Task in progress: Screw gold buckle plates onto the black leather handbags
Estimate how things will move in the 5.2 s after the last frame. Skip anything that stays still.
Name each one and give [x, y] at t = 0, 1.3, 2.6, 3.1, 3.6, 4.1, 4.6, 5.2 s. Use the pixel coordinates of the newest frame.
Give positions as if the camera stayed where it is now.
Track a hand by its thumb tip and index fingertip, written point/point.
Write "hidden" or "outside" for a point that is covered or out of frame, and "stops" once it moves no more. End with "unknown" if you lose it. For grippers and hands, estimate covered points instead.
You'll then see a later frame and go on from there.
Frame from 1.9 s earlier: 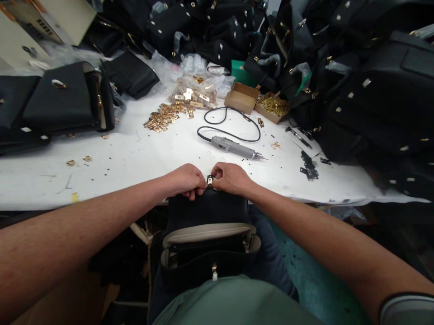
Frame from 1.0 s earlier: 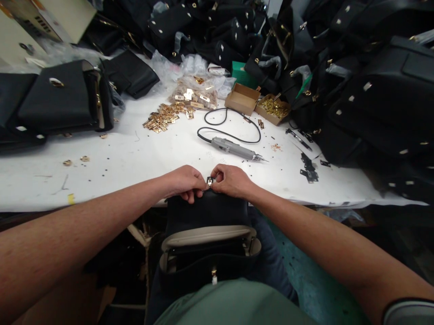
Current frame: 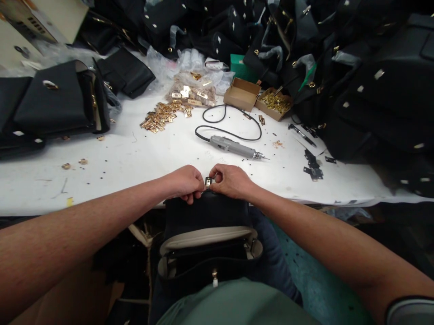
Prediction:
black leather handbag: [209, 240] [219, 220] [208, 238] stops
gold buckle backing plate: hidden hidden [217, 172] [207, 183] stops
right hand: [212, 187]/[212, 180] [217, 168]/[216, 162] [219, 162]/[220, 165] [206, 176]/[206, 179] [205, 186]/[203, 185] [207, 179]/[206, 179] stops

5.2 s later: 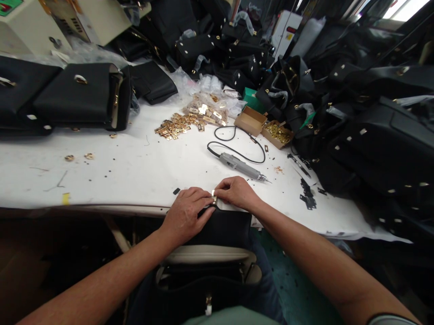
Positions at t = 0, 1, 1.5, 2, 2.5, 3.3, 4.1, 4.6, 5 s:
black leather handbag: [210, 255] [211, 251] [223, 233] [228, 234] [227, 229] [213, 253] [209, 259] stops
gray electric screwdriver: [240, 166] [240, 166] [241, 162] [300, 142] [319, 147] [290, 157] [244, 167] stops
right hand: [215, 193]/[215, 195] [217, 194]/[215, 195] [236, 171]/[238, 160] [299, 141]/[290, 144] [308, 141]/[306, 146] [280, 148]/[274, 154] [228, 163]/[226, 170] [227, 166]/[224, 175] [227, 167]/[225, 175]

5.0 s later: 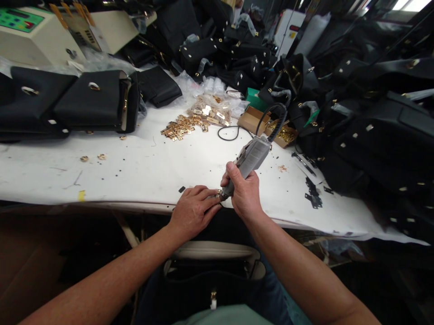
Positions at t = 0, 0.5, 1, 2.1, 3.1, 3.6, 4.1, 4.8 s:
gray electric screwdriver: [246, 166] [248, 158] [243, 156] [228, 160] [246, 168] stops
right hand: [230, 164]/[228, 172] [232, 155]/[231, 167] [227, 155]/[226, 165] [208, 166]/[215, 175] [226, 167]/[227, 181] stops

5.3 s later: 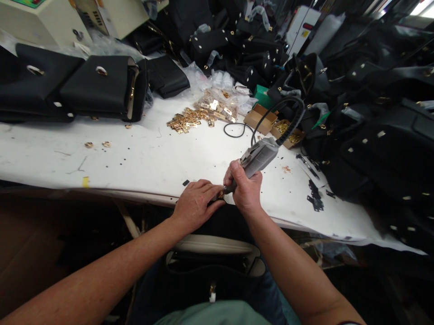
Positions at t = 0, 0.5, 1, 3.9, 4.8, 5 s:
gray electric screwdriver: [253, 164] [244, 167] [236, 164] [226, 172] stops
left hand: [223, 203]/[224, 191] [223, 203]/[224, 192] [223, 202]/[223, 190] [238, 225]/[232, 229] [144, 112]/[135, 97] [132, 106]/[132, 103]
right hand: [231, 163]/[232, 177] [220, 169]/[225, 180] [216, 168]/[222, 180] [356, 219]/[337, 214] [229, 198]/[228, 198] unknown

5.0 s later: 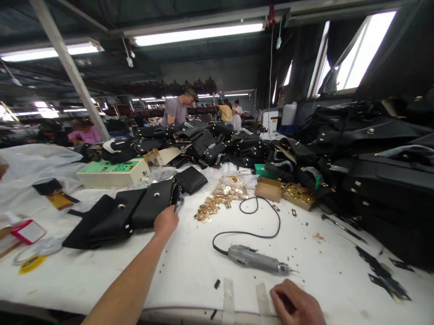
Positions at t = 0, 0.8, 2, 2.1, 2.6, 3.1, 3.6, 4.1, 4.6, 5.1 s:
black leather handbag: [156, 204] outside outside outside outside outside outside outside outside [261, 301]
left hand: [177, 211]/[176, 208] outside outside/[284, 308] outside/[286, 307] outside outside outside [264, 321]/outside [259, 297]/[260, 298] [257, 301]/[258, 300]

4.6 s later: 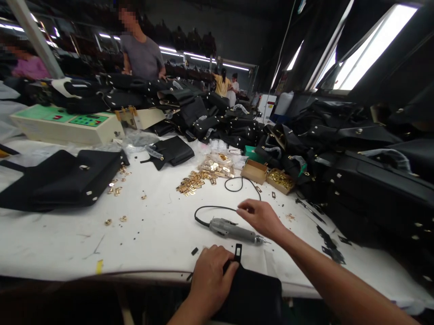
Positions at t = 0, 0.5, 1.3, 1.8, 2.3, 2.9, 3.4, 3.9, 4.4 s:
black leather handbag: [241, 302] [241, 278] [241, 306] outside outside outside outside stops
gold buckle plate: hidden hidden [232, 200] [256, 249] [258, 251] [244, 254] stops
left hand: [233, 264]/[234, 265] [230, 266]/[232, 266] [234, 262]/[234, 264] [238, 261]/[236, 260] [238, 260]/[235, 256] [239, 258]/[238, 252] [239, 253]/[239, 248] [238, 251]/[237, 242] [238, 249]/[239, 248]
right hand: [239, 211]/[238, 211] [216, 185]/[212, 178] [240, 205]/[235, 206] [263, 253]/[260, 251] [264, 261]/[258, 258] [246, 252]/[243, 251] [246, 254]/[241, 254] [244, 252]/[239, 254] [246, 250]/[241, 254]

